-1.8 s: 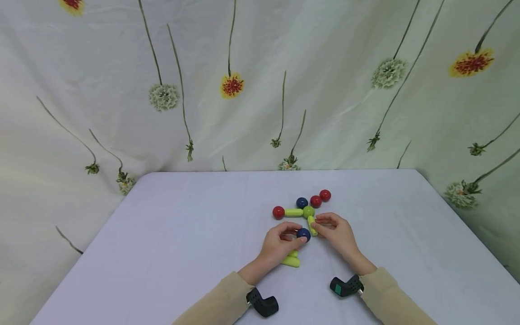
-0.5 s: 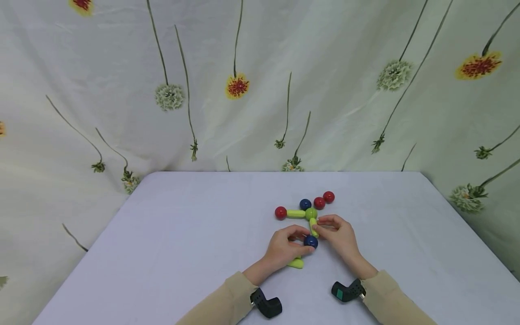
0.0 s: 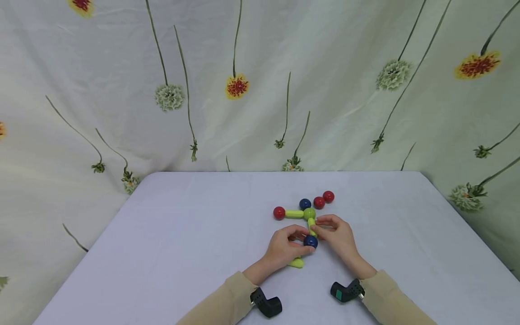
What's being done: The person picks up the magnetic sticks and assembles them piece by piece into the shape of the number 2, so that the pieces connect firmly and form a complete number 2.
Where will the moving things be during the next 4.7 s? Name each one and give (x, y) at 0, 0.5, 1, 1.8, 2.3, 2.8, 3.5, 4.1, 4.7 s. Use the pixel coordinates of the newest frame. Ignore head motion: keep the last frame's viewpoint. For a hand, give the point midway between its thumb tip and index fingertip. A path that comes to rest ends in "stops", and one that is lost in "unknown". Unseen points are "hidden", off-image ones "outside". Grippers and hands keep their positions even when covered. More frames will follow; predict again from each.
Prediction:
left hand: (302, 240) (302, 240) (302, 242) (300, 241) (290, 239) (286, 241) (288, 240) (288, 240) (287, 236)

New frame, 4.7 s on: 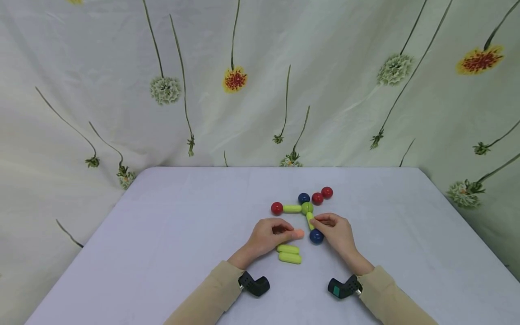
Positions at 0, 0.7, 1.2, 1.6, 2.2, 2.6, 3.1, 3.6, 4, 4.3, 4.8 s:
right hand: (303, 219) (302, 219) (302, 219) (302, 219) (302, 219) (302, 219) (301, 222) (303, 233) stops

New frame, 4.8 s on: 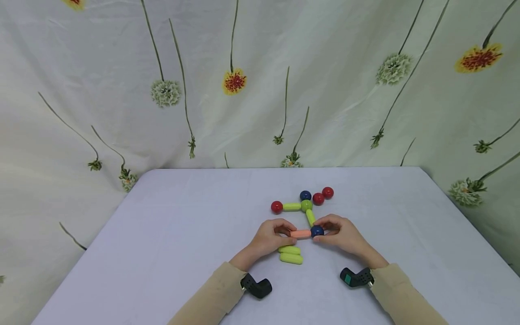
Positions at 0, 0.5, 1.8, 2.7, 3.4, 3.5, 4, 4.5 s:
left hand: (286, 234) (287, 234) (288, 231) (291, 203) (293, 191) stops

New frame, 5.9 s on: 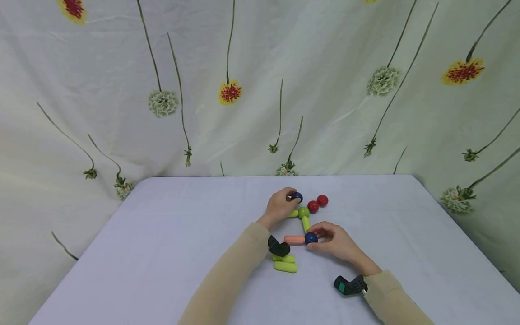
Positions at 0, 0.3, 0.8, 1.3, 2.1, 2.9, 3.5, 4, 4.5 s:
blue magnetic ball: (297, 198) (294, 193) (287, 188) (282, 198) (274, 223) (273, 234) (272, 237) stops
left hand: (288, 195) (284, 190) (278, 186) (274, 196) (265, 221) (264, 233) (264, 237) stops

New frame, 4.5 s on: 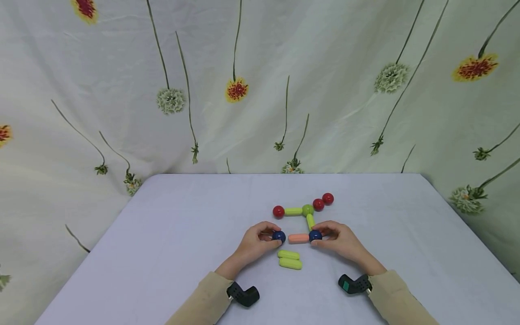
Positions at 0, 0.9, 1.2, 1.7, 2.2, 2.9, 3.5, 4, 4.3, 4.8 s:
right hand: (302, 235) (302, 234) (302, 234) (301, 234) (301, 233) (303, 230) (304, 230) (305, 228) (301, 229) (287, 243)

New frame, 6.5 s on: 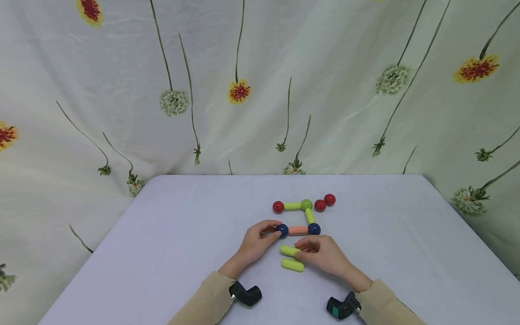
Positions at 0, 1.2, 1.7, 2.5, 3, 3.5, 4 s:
lime green magnetic stick: (291, 251) (292, 245) (293, 244) stops

